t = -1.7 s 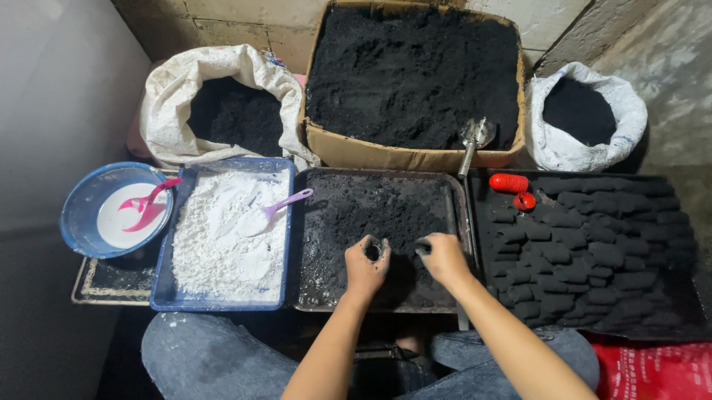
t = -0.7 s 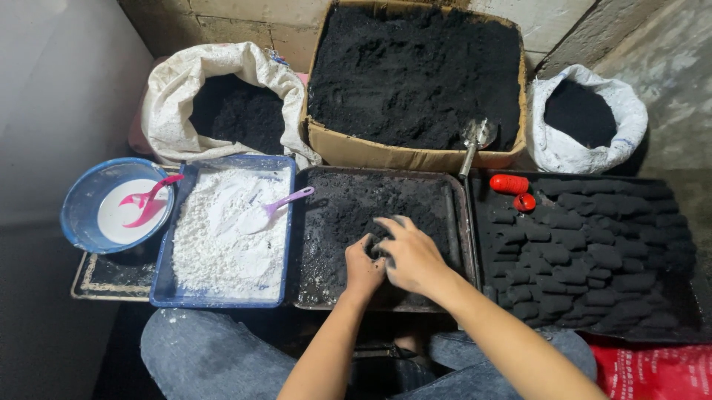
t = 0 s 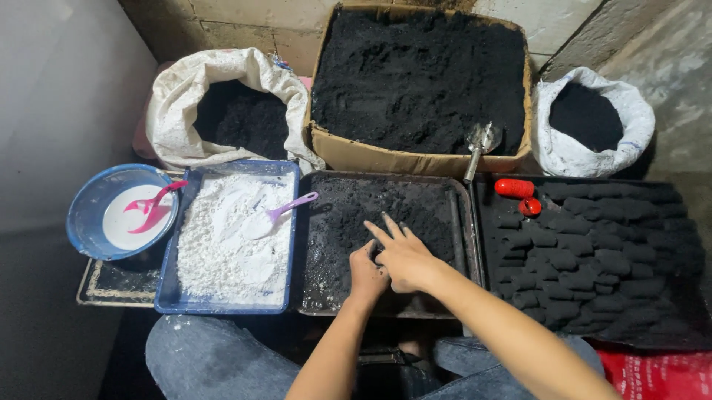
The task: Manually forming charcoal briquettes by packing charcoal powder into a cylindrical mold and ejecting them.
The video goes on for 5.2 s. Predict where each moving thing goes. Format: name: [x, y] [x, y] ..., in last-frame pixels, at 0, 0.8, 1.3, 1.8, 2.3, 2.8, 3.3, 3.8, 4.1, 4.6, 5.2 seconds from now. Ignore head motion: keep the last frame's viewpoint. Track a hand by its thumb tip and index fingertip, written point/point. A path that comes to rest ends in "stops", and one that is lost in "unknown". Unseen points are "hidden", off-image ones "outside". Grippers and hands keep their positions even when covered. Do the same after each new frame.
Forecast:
right hand: [402, 275]/[384, 264] [398, 274]/[386, 263] [396, 274]/[383, 260] [393, 272]/[382, 262] [393, 274]/[383, 265] [387, 272]/[385, 263] [377, 269]/[382, 255] [381, 270]/[381, 258] [386, 273]/[381, 264] [425, 234]/[419, 224] [415, 253]/[413, 250]

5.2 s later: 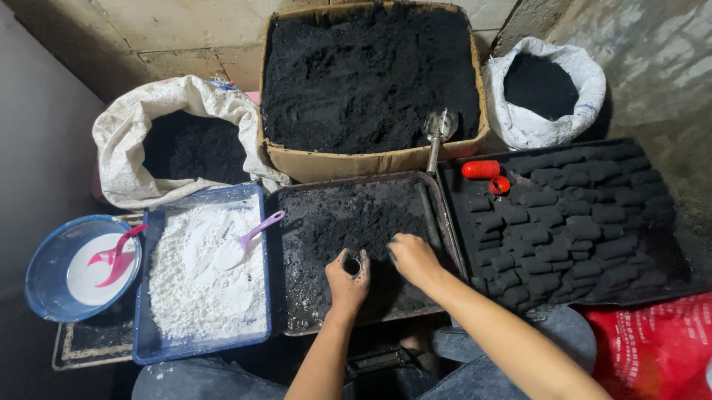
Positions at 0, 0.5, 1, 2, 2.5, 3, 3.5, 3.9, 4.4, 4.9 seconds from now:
right hand: [395, 252]/[392, 249] [364, 259]/[359, 247] [379, 236]/[374, 227] [371, 247]/[370, 236] [360, 251]/[354, 240] [383, 257]/[373, 234] [390, 242]/[387, 235] [362, 255]/[359, 241] [357, 263]/[346, 252] [370, 284]/[359, 274]

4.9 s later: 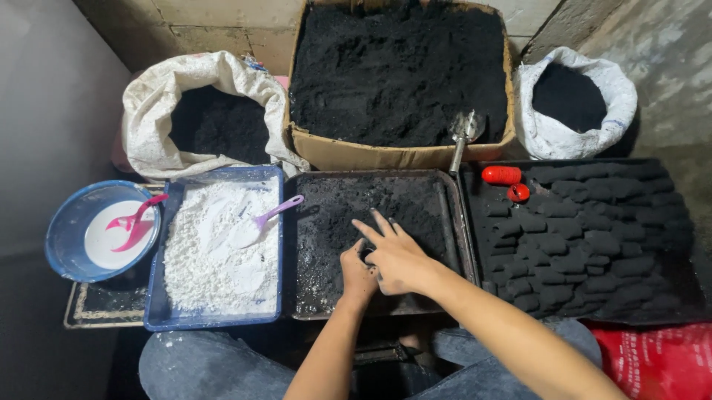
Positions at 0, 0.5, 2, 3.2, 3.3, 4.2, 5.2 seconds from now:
long gray tamping rod: [452, 252] [452, 252] [452, 252] [452, 252] [452, 252] [457, 258] [523, 219]
right hand: [385, 276]/[374, 266] [390, 274]/[373, 260] [382, 271]/[370, 258] [396, 264]/[376, 255] [402, 252]/[396, 238] [452, 256]/[459, 248] [540, 169]/[533, 214]

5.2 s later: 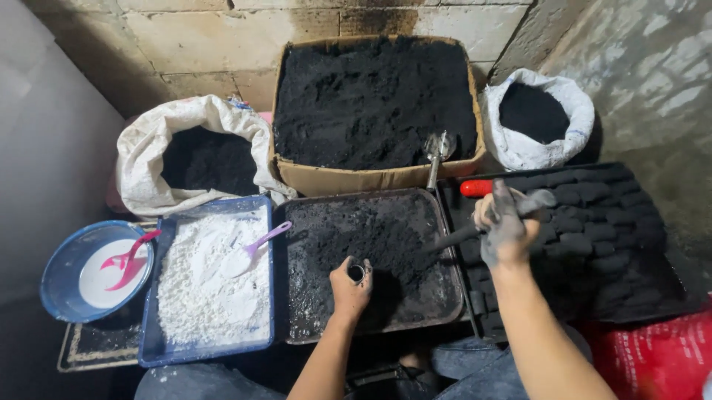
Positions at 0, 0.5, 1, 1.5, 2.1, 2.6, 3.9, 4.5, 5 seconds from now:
long gray tamping rod: [489, 224] [425, 248] [372, 254] [362, 250] [372, 248] [371, 245] [359, 252] stops
left hand: [364, 260]/[363, 274] [365, 260]/[363, 273] [366, 265]/[364, 276] [367, 272]/[363, 277] stops
right hand: [501, 178]/[500, 219] [439, 215]/[449, 256] [359, 228]/[374, 272] [343, 234]/[366, 272] [349, 231]/[372, 270] [346, 229]/[372, 269] [333, 238]/[362, 274] stops

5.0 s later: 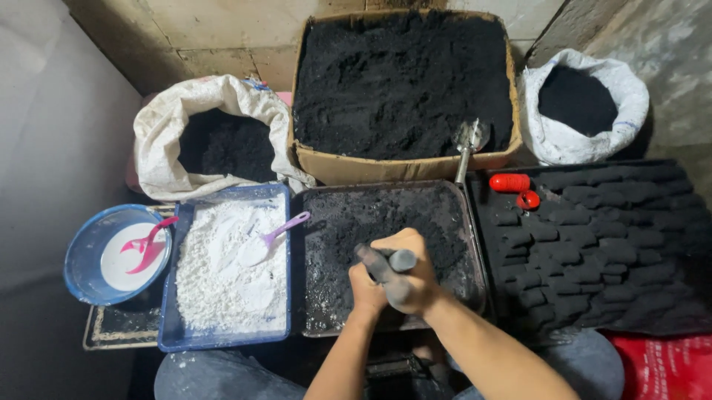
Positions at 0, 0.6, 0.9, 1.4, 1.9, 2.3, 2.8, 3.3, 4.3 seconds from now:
long gray tamping rod: [390, 264] [399, 259] [401, 264] [400, 257] [397, 262] [398, 262] [397, 250] [390, 264] [395, 262]
right hand: [360, 244]/[385, 283] [372, 239]/[398, 278] [373, 242]/[401, 281] [374, 238]/[402, 278] [370, 244]/[399, 282] [367, 244]/[398, 283] [368, 229]/[393, 269] [360, 246]/[389, 282] [371, 241]/[396, 278]

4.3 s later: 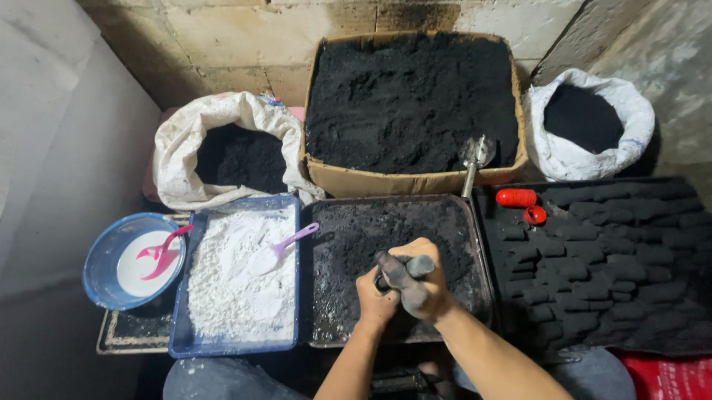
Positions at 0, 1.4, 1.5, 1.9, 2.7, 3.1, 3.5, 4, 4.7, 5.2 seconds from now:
right hand: [381, 252]/[404, 289] [364, 263]/[390, 295] [364, 263]/[389, 295] [371, 264]/[395, 297] [372, 259]/[400, 294] [380, 265]/[401, 296] [375, 267]/[396, 299] [388, 254]/[412, 290] [384, 249]/[407, 285] [389, 255]/[416, 284]

